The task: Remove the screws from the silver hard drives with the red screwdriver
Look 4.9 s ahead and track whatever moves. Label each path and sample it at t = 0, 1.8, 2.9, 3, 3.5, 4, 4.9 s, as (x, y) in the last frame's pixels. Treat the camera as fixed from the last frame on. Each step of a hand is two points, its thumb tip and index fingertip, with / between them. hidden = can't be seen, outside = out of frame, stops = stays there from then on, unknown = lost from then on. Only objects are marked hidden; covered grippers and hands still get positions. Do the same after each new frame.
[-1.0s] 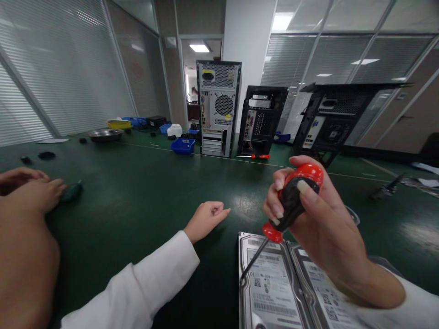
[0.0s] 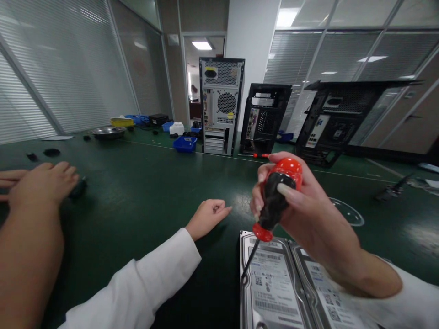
red and black screwdriver: (272, 210) (283, 213) (278, 205) (280, 206) (266, 209) (273, 220) (273, 227)
left hand: (233, 209)/(217, 215) (248, 287)/(244, 263) (245, 296)/(250, 275) (244, 296)/(249, 275) (245, 286)/(247, 278) (239, 287)/(248, 272) (246, 287)/(250, 273)
right hand: (283, 185)/(271, 160) (272, 161)/(284, 183) (261, 156)/(277, 174) (260, 156)/(276, 176) (261, 184)/(256, 171) (261, 213)/(260, 198) (254, 239)/(261, 218)

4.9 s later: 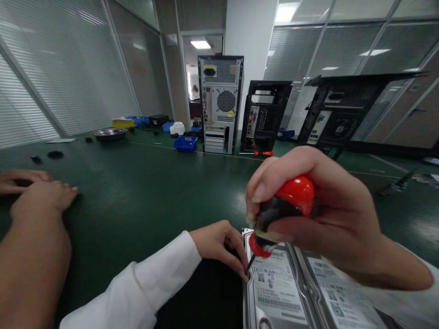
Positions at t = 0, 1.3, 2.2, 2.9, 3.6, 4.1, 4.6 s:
red and black screwdriver: (272, 222) (261, 214) (265, 211) (262, 221) (266, 221) (275, 222) (267, 210)
right hand: (253, 236)/(260, 213) (259, 199)/(233, 190) (256, 184)/(231, 175) (246, 195)/(219, 183) (254, 205)/(221, 185) (248, 191)/(267, 201) (267, 158)/(251, 165)

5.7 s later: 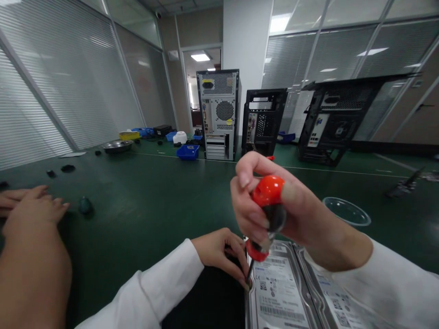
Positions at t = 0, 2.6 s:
red and black screwdriver: (263, 227) (249, 231)
left hand: (246, 296)/(251, 282) (237, 228)/(237, 220)
right hand: (270, 195)/(250, 193) (259, 168)/(217, 181)

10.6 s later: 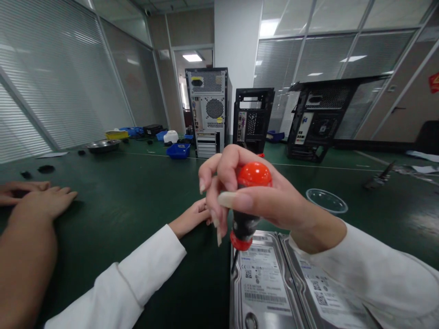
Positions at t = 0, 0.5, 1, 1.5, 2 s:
red and black screwdriver: (247, 216) (226, 217) (237, 210) (230, 205) (230, 211)
right hand: (219, 203)/(230, 193) (214, 179)/(202, 193) (229, 152)/(217, 201) (240, 142)/(216, 175) (219, 185)/(200, 185)

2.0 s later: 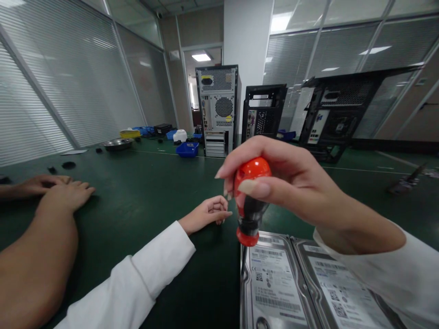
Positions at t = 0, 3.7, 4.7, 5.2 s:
red and black screwdriver: (250, 210) (247, 208) (249, 210) (238, 214)
right hand: (238, 183)/(218, 183) (227, 149)/(222, 189) (230, 163)/(226, 194) (234, 170)/(206, 179)

